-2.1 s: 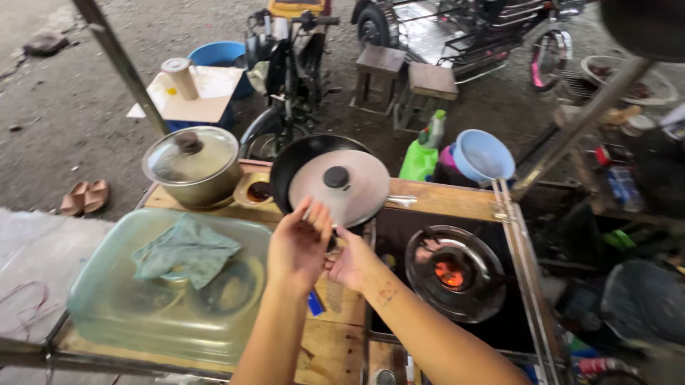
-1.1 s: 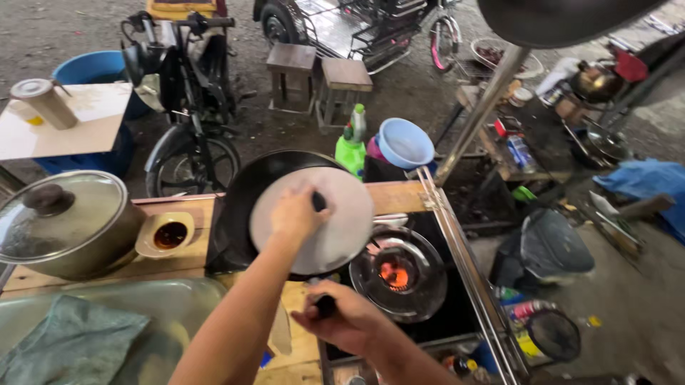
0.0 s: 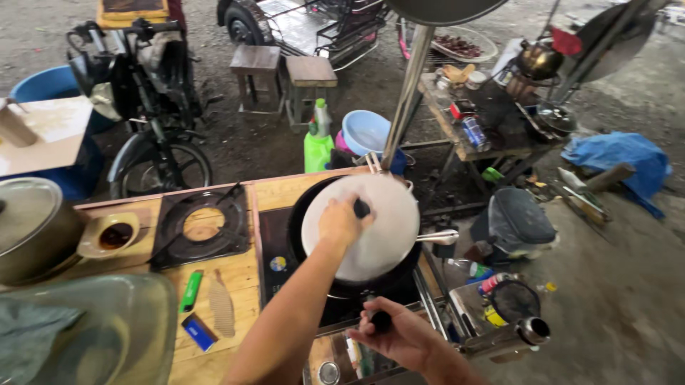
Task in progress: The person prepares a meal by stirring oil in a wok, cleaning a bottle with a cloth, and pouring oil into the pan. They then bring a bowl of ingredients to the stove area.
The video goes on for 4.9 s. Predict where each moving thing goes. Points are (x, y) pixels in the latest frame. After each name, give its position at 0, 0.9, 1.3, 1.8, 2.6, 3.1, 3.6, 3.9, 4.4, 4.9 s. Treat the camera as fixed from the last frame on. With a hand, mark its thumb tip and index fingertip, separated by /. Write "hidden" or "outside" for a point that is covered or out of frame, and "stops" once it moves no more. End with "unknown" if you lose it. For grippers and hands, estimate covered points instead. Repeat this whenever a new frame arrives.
black wok with tube handle: (355, 235) (351, 237) (351, 237) (351, 237) (347, 235) (347, 221) (221, 57) (204, 17) (233, 80) (339, 219)
flat metal lid with black knob: (361, 226) (195, 228) (193, 232) (193, 228) stops
long steel ladle: (435, 237) (365, 245) (367, 247) (386, 224) (404, 206) (406, 211) (436, 232) (470, 224) (450, 187) (379, 200)
left hand: (375, 216)/(357, 195) (214, 222)/(194, 208) (211, 226)/(191, 210) (222, 235)/(202, 209) (355, 288)/(378, 302) (365, 274)/(369, 279) (245, 122)/(237, 118) (196, 84)/(167, 75) (227, 138)/(223, 140) (318, 283)/(325, 289)
right hand: (369, 306)/(371, 311) (404, 251)/(405, 237) (423, 245)/(415, 226) (435, 242)/(433, 232) (432, 268)/(435, 240) (437, 283)/(436, 253) (459, 303)/(463, 278) (483, 301)/(487, 273) (473, 253)/(460, 238) (415, 238)/(411, 226)

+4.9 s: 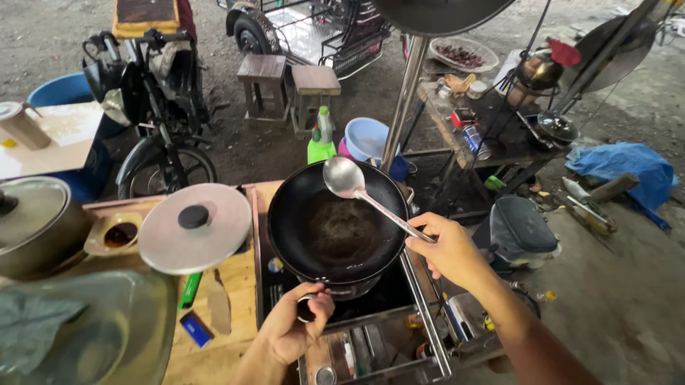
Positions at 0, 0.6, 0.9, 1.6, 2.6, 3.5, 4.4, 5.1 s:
black wok with tube handle: (338, 222) (341, 241) stops
long steel ladle: (377, 205) (378, 242) (373, 252) (374, 251) (387, 234) (379, 245) (398, 232) (377, 248)
left hand: (316, 283)/(322, 288) (322, 296)/(326, 304) (323, 293)/(326, 302) (322, 286)/(331, 297) (336, 320)/(313, 292) (335, 346)/(322, 313) outside (311, 337)/(309, 326)
right hand: (409, 241)/(406, 230) (403, 269)/(403, 260) (400, 276)/(398, 268) (401, 273)/(399, 266) (419, 270)/(412, 248) (411, 289)/(406, 265) (398, 296)/(408, 265) (402, 289)/(407, 278)

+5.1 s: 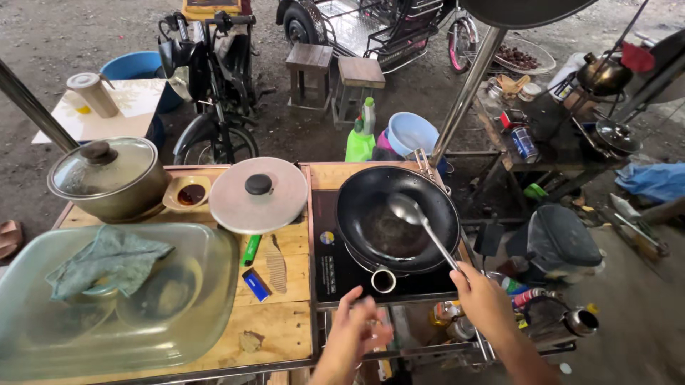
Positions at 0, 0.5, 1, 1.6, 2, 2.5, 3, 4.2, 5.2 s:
long steel ladle: (430, 232) (432, 239) (404, 224) (432, 170) (397, 237) (434, 225) (416, 220) (428, 226) (437, 246)
left hand: (368, 304)/(363, 296) (393, 284)/(374, 268) (383, 307)/(362, 284) (382, 314)/(352, 287) (391, 301)/(366, 268) (392, 295)/(372, 268) (389, 280)/(374, 273) (390, 287)/(378, 264) (388, 284)/(374, 267)
right hand: (454, 273)/(458, 264) (455, 259)/(453, 258) (444, 238)/(433, 239) (465, 189)/(461, 178) (433, 245)/(426, 242) (465, 230)/(458, 228) (445, 236)/(440, 233) (464, 240)/(461, 237) (478, 256)/(464, 242)

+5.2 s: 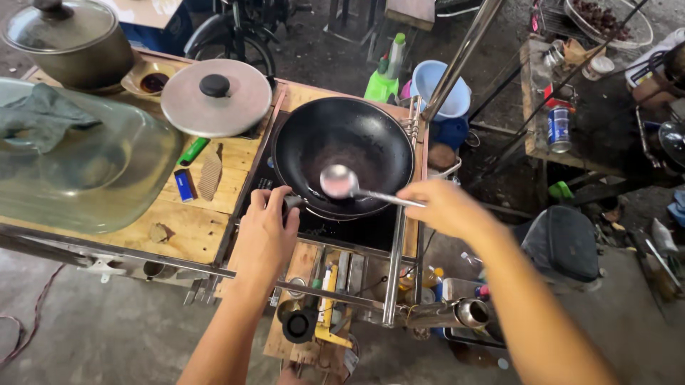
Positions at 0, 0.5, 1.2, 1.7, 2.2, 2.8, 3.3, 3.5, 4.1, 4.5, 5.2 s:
long steel ladle: (370, 194) (370, 199) (344, 171) (338, 164) (380, 169) (416, 107) (380, 169) (371, 180) (398, 145) (402, 187) (365, 165)
right hand: (407, 214)/(400, 197) (406, 214)/(398, 199) (366, 210)/(365, 190) (358, 193)/(362, 178) (406, 200)/(404, 182) (430, 187)/(444, 158) (400, 215)/(406, 207) (382, 207)/(387, 203) (422, 185)/(422, 170) (430, 207)/(432, 201) (378, 184)/(382, 182)

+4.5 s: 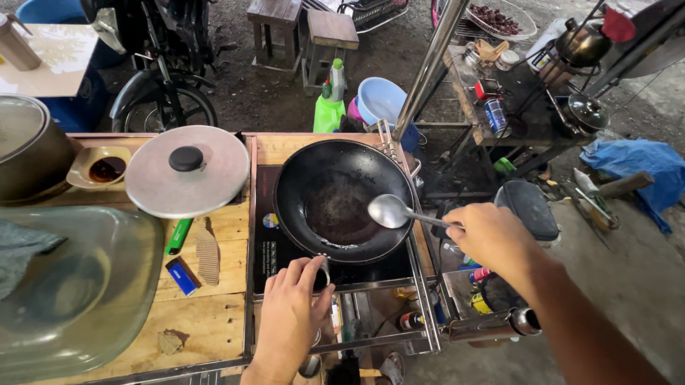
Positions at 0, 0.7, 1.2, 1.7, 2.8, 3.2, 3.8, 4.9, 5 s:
long steel ladle: (415, 216) (369, 202) (381, 227) (350, 240) (385, 190) (395, 192) (388, 206) (396, 214) (381, 210)
right hand: (451, 231)/(448, 223) (388, 218)/(390, 214) (409, 241)/(409, 242) (379, 257)/(383, 255) (420, 237)/(421, 219) (424, 245)/(431, 226) (416, 255)/(420, 235) (419, 236)/(422, 228) (398, 230)/(401, 224)

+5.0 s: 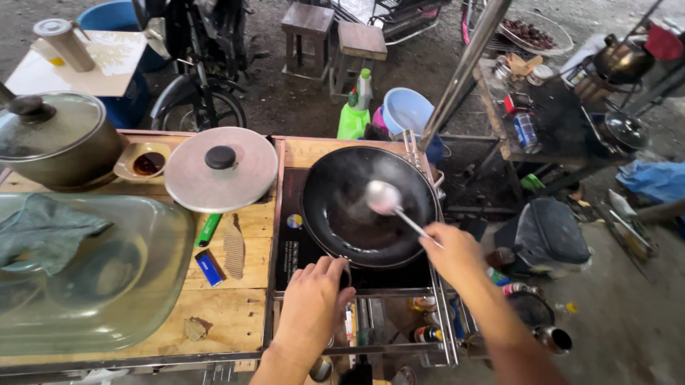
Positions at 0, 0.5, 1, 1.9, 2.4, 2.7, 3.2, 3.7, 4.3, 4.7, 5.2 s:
long steel ladle: (405, 217) (365, 221) (375, 212) (397, 195) (409, 169) (399, 176) (394, 172) (397, 168) (419, 178) (438, 215) (416, 227)
right hand: (421, 238)/(424, 232) (397, 236)/(395, 235) (397, 230)/(399, 227) (423, 218)/(424, 207) (438, 201)/(437, 188) (435, 200)/(434, 187) (429, 197)/(425, 183) (428, 193)/(425, 180) (456, 199)/(455, 189) (473, 223)/(471, 220) (437, 241)/(439, 241)

